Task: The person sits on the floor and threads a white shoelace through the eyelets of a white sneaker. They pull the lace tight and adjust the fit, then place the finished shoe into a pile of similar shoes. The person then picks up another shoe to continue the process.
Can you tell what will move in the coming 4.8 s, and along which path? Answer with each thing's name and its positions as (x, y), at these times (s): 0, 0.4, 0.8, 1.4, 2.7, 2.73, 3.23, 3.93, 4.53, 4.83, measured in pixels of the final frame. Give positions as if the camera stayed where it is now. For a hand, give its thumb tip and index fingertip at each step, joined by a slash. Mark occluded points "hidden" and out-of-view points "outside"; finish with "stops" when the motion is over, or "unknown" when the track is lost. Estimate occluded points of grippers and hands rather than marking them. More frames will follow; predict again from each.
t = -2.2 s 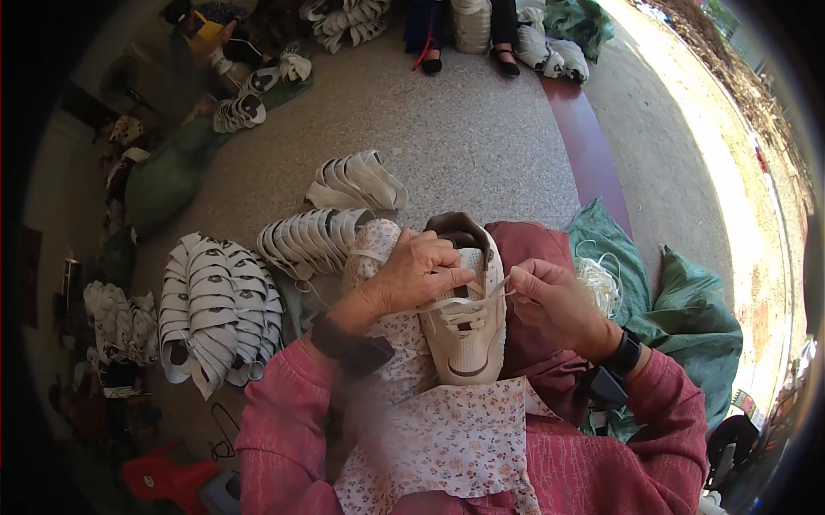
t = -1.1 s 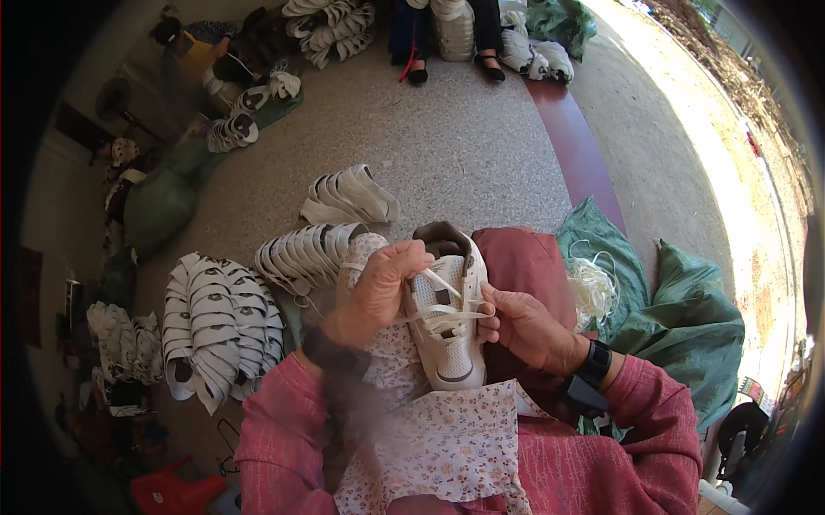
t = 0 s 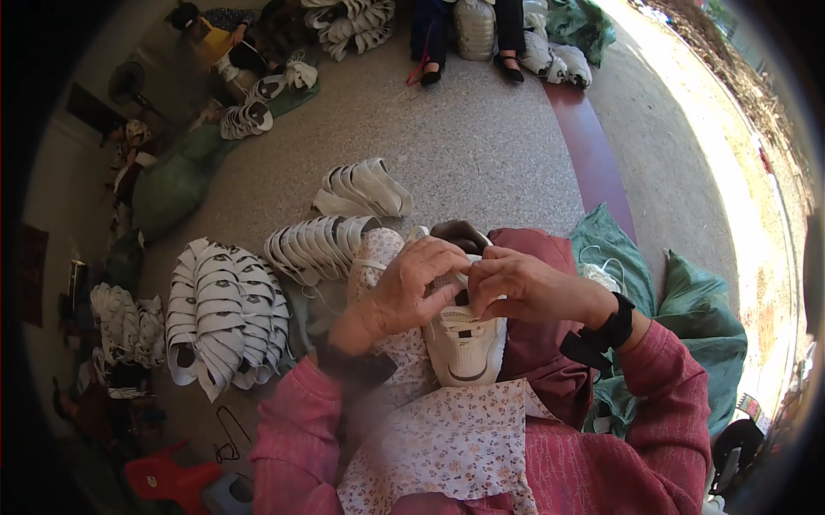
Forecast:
white shoelace: (463, 319) (463, 319) (461, 313) (462, 317) (460, 314) (460, 314) (465, 317) (465, 318) (445, 311) (447, 310)
left hand: (455, 293)/(466, 268) (463, 300)/(461, 283) (472, 297)/(453, 283) (474, 288)/(454, 288) (447, 285)/(450, 253) (450, 287)/(456, 257) (468, 291)/(463, 273) (470, 300)/(456, 283) (405, 308)/(413, 327) (374, 303)/(400, 302)
right hand: (487, 322)/(487, 316) (490, 321)/(485, 315) (488, 346)/(482, 323) (498, 320)/(498, 316) (487, 314)/(482, 306) (485, 317)/(480, 308) (502, 303)/(482, 298) (503, 311)/(497, 296) (473, 294)/(481, 285) (469, 298)/(472, 293)

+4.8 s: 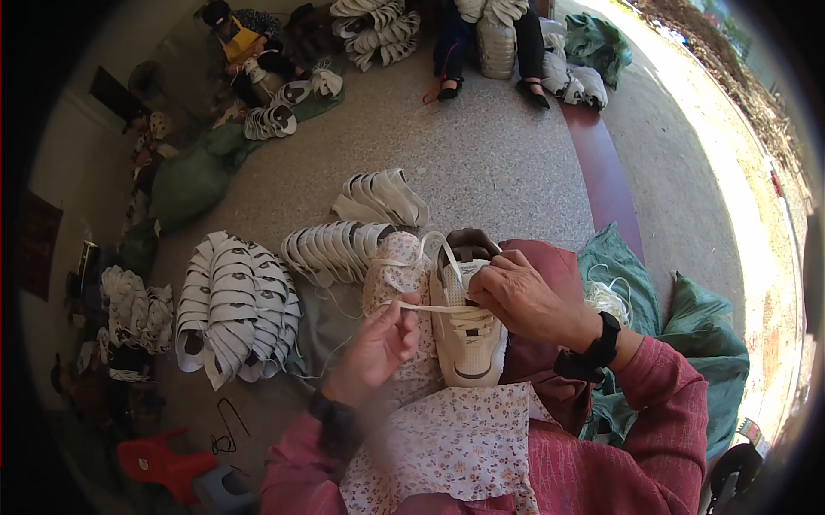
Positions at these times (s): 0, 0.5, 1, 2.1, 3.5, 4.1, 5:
white shoelace: (458, 310) (467, 309) (472, 313) (461, 316) (474, 319) (481, 315) (504, 301)
left hand: (390, 299)/(414, 300) (262, 305)/(270, 302) (254, 303)/(262, 303) (437, 314)/(434, 314) (443, 313)/(442, 305) (448, 324)/(449, 314) (458, 330)/(475, 300)
right hand: (479, 300)/(482, 296) (609, 309)/(597, 312) (639, 279)/(644, 280) (472, 319)/(488, 313) (500, 283)/(495, 258) (524, 249)/(518, 241) (722, 179)/(723, 178)

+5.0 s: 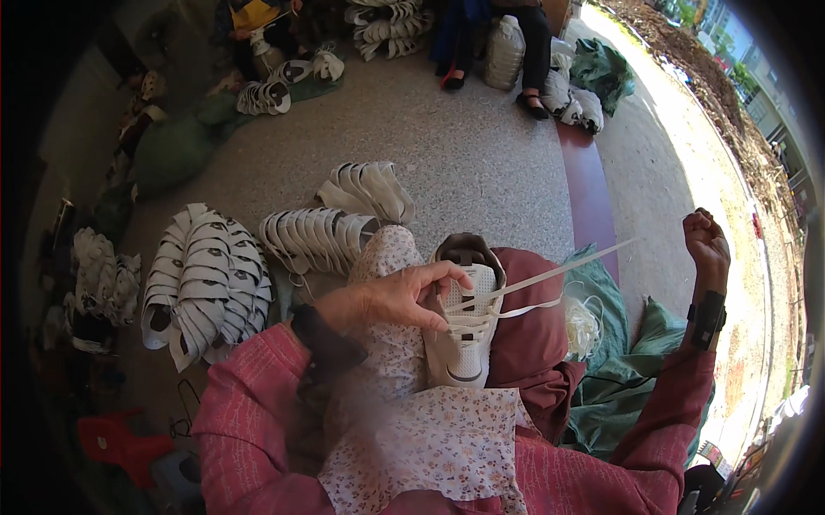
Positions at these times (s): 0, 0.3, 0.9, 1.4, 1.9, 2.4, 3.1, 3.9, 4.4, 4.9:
white shoelace: (480, 306) (477, 318) (466, 315) (475, 320) (472, 313) (469, 318) (463, 319) (461, 319) (456, 320) (473, 317)
left hand: (447, 332)/(465, 303) (453, 325)/(462, 307) (250, 283)/(268, 296) (252, 256)/(266, 273) (476, 269)/(471, 267) (483, 273)/(488, 269) (482, 272)/(488, 268) (458, 309)/(484, 276) (479, 275)/(488, 270) (459, 292)/(468, 250)
right hand: (705, 213)/(705, 212) (795, 323)/(785, 353) (530, 310)/(535, 301) (674, 287)/(665, 314) (689, 312)/(686, 300) (510, 309)/(507, 297) (488, 317)/(488, 311) (481, 309)/(481, 305) (486, 310)/(479, 299) (499, 219)/(485, 228)

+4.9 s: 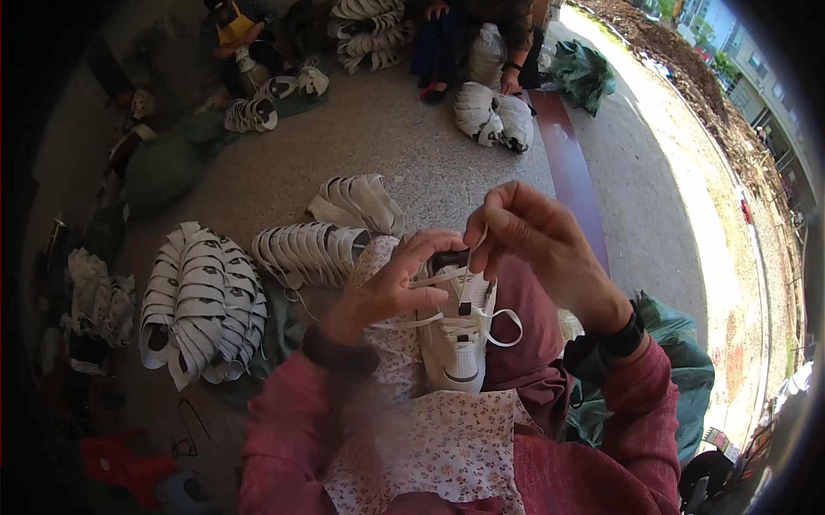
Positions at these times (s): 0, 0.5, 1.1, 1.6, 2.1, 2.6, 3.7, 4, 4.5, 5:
white shoelace: (467, 317) (446, 307) (453, 314) (447, 317) (439, 317) (459, 318) stops
left hand: (453, 296)/(460, 256) (256, 238)/(278, 245) (430, 317)/(428, 307) (253, 323)/(273, 356) (80, 390)/(110, 423) (441, 308)/(455, 301) (439, 308)/(438, 304) stops
right hand: (487, 223)/(474, 232) (510, 218)/(502, 208) (472, 311)/(461, 267) (475, 299)/(465, 280) (448, 298)/(446, 282) (450, 288)/(446, 285) stops

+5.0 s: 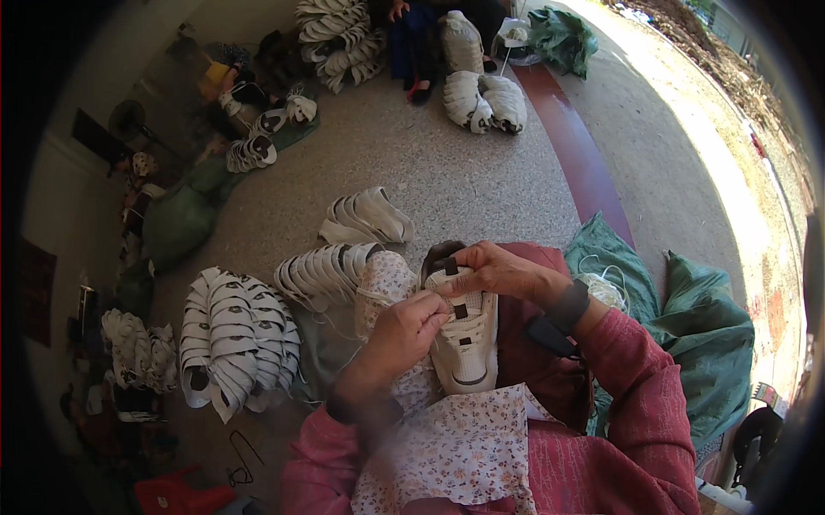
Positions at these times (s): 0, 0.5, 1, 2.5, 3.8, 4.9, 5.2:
left hand: (444, 314)/(442, 314) (444, 316)/(443, 315) (450, 318)/(445, 312) (452, 314)/(459, 285) (416, 304)/(408, 299) (438, 332)/(439, 326) (439, 327)/(442, 326)
right hand: (447, 292)/(440, 288) (447, 293)/(438, 288) (445, 292)/(440, 289) (477, 324)/(479, 316) (624, 258)/(624, 239) (491, 322)/(482, 304) (490, 324)/(481, 302)

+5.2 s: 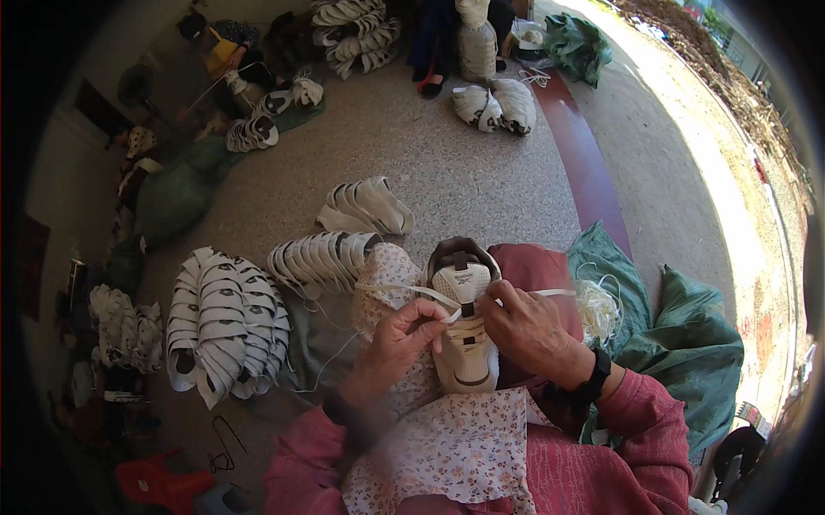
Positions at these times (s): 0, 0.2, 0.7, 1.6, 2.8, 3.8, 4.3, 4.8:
white shoelace: (462, 319) (462, 318) (466, 319) (480, 315) (487, 304) (485, 314) (472, 321) (490, 315)
left hand: (443, 324)/(446, 324) (447, 318)/(449, 317) (449, 318)/(448, 309) (436, 294)/(425, 282) (471, 313)/(477, 299) (481, 302)/(482, 296) stops
right hand: (494, 324)/(486, 302) (494, 324)/(486, 302) (490, 320)/(485, 303) (582, 304)/(572, 330) (605, 273)/(597, 267) (508, 302)/(505, 307) (504, 315)/(498, 302) (499, 310)/(495, 287)

